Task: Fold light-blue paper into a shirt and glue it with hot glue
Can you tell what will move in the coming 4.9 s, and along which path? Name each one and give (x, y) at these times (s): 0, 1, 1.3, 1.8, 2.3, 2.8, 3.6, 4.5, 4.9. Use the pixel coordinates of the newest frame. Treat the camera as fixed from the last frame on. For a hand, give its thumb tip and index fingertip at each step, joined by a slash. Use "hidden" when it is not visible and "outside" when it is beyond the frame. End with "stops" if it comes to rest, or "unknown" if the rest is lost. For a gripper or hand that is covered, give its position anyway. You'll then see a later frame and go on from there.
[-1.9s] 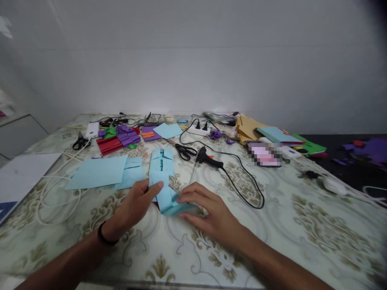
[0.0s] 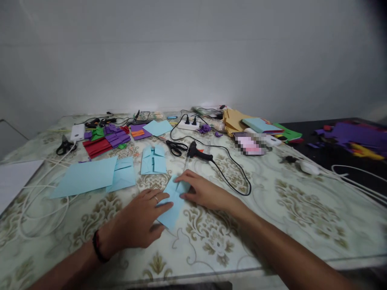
partly folded light-blue paper: (172, 201) (163, 197) (164, 200) (166, 200) (167, 202) (166, 205) (159, 220) (157, 214) (159, 212)
left hand: (160, 226)/(175, 207) (159, 226)/(164, 208) (160, 230)/(168, 213) (160, 229)/(170, 214) (160, 228)/(168, 218) (159, 217)/(165, 205) (153, 210)/(159, 201) (150, 199)/(153, 198) (157, 193)/(160, 192)
right hand: (183, 194)/(174, 183) (172, 189)/(167, 192) (172, 197)/(169, 198) (176, 211)/(168, 202) (174, 207)/(168, 200) (174, 199)/(170, 202) (167, 216)/(158, 212) (167, 218)/(162, 212) (168, 224)/(166, 213)

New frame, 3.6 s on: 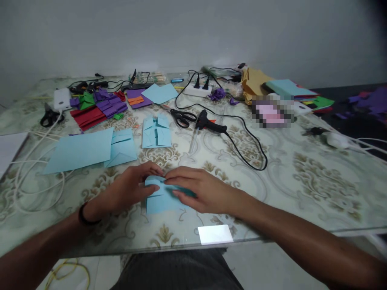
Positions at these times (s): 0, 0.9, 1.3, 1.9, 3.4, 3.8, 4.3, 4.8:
partly folded light-blue paper: (164, 196) (161, 190) (164, 187) (177, 188) (170, 174) (169, 172) (172, 169) (170, 171)
left hand: (157, 186)/(163, 176) (153, 174)/(156, 173) (160, 167)/(163, 167) (170, 170)/(172, 161) (153, 166)/(156, 157) (153, 166)/(155, 157) (159, 166)/(161, 159) (159, 175)/(162, 168)
right hand: (174, 192)/(163, 188) (174, 194)/(167, 188) (174, 200)/(171, 187) (181, 186)/(180, 184) (178, 184)/(172, 174) (176, 184)/(169, 174) (172, 176)/(176, 175) (173, 176)/(175, 180)

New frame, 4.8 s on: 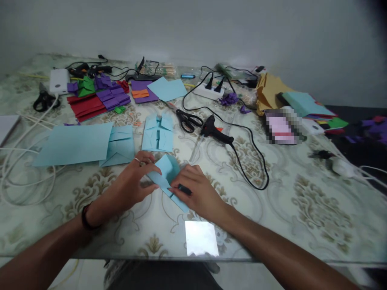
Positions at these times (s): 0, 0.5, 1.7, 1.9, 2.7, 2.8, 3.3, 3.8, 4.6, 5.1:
partly folded light-blue paper: (167, 180) (169, 181) (170, 180) (171, 182) (173, 186) (173, 186) (173, 186) (173, 182) (173, 181) (175, 188)
left hand: (156, 182)/(160, 176) (154, 184)/(158, 185) (150, 185)/(158, 190) (151, 187)/(161, 191) (157, 195)/(169, 195) (161, 198)/(170, 197) (163, 203)/(171, 197) (171, 207)/(177, 204) (166, 175)/(171, 165) (164, 186)/(179, 171)
right hand: (170, 186)/(172, 190) (172, 185)/(171, 190) (173, 187)/(171, 191) (176, 190)/(173, 192) (184, 193)/(180, 196) (185, 192)/(180, 195) (185, 198)/(180, 197) (177, 206)/(177, 195) (179, 205)/(176, 189) (177, 205)/(173, 185)

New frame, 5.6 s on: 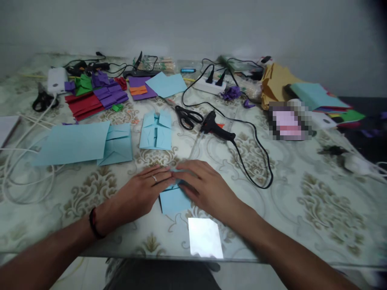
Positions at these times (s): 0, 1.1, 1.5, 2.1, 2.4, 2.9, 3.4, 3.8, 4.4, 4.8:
partly folded light-blue paper: (173, 192) (171, 179) (172, 178) (174, 178) (174, 179) (164, 189) (159, 197) (155, 192) (157, 201) (154, 211)
left hand: (159, 185)/(176, 181) (155, 179)/(171, 173) (154, 184)/(170, 174) (159, 185)/(175, 174) (166, 190)/(178, 176) (159, 181)/(163, 166) (161, 179)/(160, 190) (157, 176)/(153, 187) (162, 181)/(164, 190) (162, 187)/(163, 195)
right hand: (182, 182)/(172, 177) (187, 185)/(176, 178) (184, 193)/(176, 177) (190, 203)/(183, 183) (198, 191)/(190, 185) (171, 180)/(166, 170) (166, 175)/(166, 181) (178, 177)/(181, 182) (168, 183)/(170, 186) (171, 192)/(170, 192)

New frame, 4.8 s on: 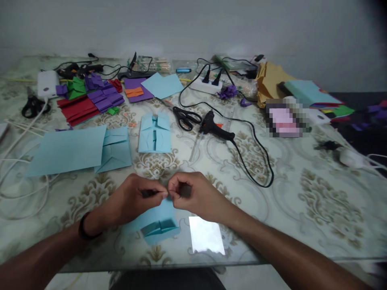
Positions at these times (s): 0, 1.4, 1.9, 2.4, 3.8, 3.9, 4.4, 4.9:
partly folded light-blue paper: (157, 219) (165, 197) (170, 205) (174, 203) (164, 197) (165, 198) (164, 198) (163, 204)
left hand: (164, 193)/(166, 201) (160, 182)/(158, 184) (161, 183)/(161, 190) (158, 183)/(157, 189) (161, 193)/(161, 185) (161, 193)/(162, 184) (160, 195)/(162, 181) (159, 199)/(159, 187)
right hand: (174, 198)/(173, 198) (173, 181)/(175, 185) (170, 187)/(172, 190) (171, 186)/(172, 190) (167, 193)/(173, 196) (168, 194)/(177, 199) (170, 199)/(178, 201) (177, 196)/(177, 198)

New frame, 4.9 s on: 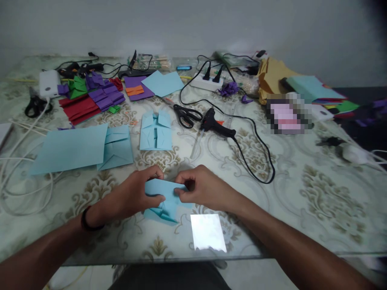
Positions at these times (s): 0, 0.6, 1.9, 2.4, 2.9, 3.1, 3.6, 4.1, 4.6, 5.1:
partly folded light-blue paper: (164, 200) (167, 174) (170, 180) (172, 178) (166, 197) (166, 198) (166, 198) (167, 197) (170, 201) (172, 209)
left hand: (161, 196)/(161, 183) (162, 176)/(155, 173) (164, 187)/(158, 191) (160, 185)/(155, 186) (163, 186)/(156, 192) (164, 182)/(155, 193) (159, 175)/(164, 177) (160, 175)/(161, 180) (165, 182)/(161, 188) (166, 187)/(160, 197)
right hand: (178, 192)/(179, 194) (165, 182)/(172, 187) (170, 188)/(178, 194) (172, 186)/(179, 191) (167, 200)/(176, 204) (166, 185)/(173, 189) (174, 181)/(160, 179) (173, 182)/(160, 184) (168, 183)/(169, 188) (170, 191)/(170, 193)

